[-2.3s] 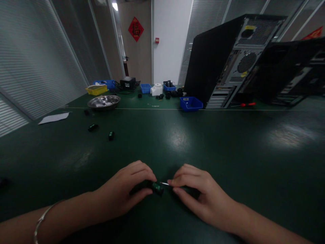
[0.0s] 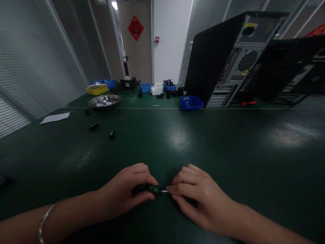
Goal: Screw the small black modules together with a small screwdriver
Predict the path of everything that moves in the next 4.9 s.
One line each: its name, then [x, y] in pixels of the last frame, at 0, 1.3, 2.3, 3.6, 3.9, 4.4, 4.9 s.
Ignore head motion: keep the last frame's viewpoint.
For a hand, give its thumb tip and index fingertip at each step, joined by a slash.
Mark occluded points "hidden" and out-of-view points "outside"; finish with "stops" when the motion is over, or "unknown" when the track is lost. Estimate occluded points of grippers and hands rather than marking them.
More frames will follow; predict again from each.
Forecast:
small screwdriver with dark green handle: [177, 195] [178, 182] [186, 178] [178, 190] [178, 192] stops
small black module with green terminal: [154, 189] [156, 192] [157, 196] [161, 195] [163, 198] stops
left hand: [152, 195]/[158, 190] [152, 201]/[161, 167] [154, 201]/[158, 196] [161, 211]/[165, 191] stops
right hand: [176, 196]/[168, 198] [178, 183]/[168, 182] [179, 176]/[174, 179] [168, 200]/[163, 195] [169, 205]/[163, 197] [167, 204]/[165, 201] [170, 206]/[167, 203]

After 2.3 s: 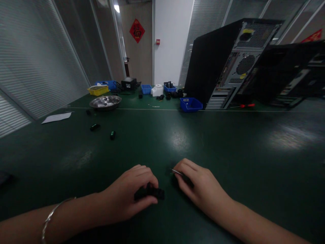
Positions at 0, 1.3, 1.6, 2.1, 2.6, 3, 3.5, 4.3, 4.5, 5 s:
small screwdriver with dark green handle: [184, 177] [176, 188] [176, 190] [176, 191] [177, 192] [177, 192] [180, 186] stops
small black module with green terminal: [156, 193] [160, 192] [162, 195] [162, 194] [162, 195] [162, 196] [120, 125] [103, 127] stops
left hand: [153, 199]/[157, 194] [160, 208]/[164, 189] [160, 209]/[163, 191] [158, 207]/[163, 189] [159, 208]/[164, 190] [160, 210]/[164, 191] [120, 133]/[120, 122] [105, 130]/[104, 125] stops
right hand: [178, 175]/[172, 178] [166, 198]/[162, 193] [167, 203]/[162, 195] [165, 202]/[164, 199] [168, 204]/[165, 201] [168, 206]/[166, 202] [171, 193]/[163, 184] stops

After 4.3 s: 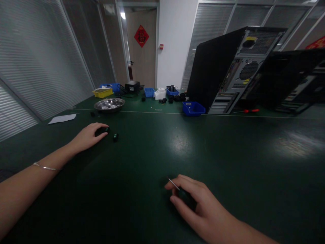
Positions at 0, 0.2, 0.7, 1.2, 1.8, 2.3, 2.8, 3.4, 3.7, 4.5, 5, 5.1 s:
small screwdriver with dark green handle: [182, 192] [181, 192] [181, 192] [182, 192] [182, 192] [181, 186] [176, 181] [175, 187] [175, 187] [175, 185] stops
small black module with green terminal: [116, 137] [116, 137] [116, 137] [116, 137] [127, 149] [149, 178] [151, 179] [151, 181] [151, 181] [152, 184] [151, 187] [152, 187]
left hand: [109, 133]/[108, 128] [109, 134]/[110, 128] [108, 134]/[109, 127] [111, 136]/[115, 127] [132, 155]/[137, 147] [145, 191]/[161, 175] [146, 185]/[153, 181] [148, 186]/[155, 183] [148, 186]/[155, 183] [146, 187]/[156, 185] [150, 197]/[157, 184] [148, 194]/[155, 188]
right hand: [174, 199]/[164, 190] [174, 200]/[164, 189] [174, 199]/[163, 190] [174, 199]/[164, 190] [174, 198]/[164, 188] [178, 190]/[173, 186] [178, 186]/[168, 182] [176, 191]/[166, 189] [176, 192]/[166, 189] [177, 191]/[166, 187] [177, 187]/[167, 182] [176, 186]/[167, 182]

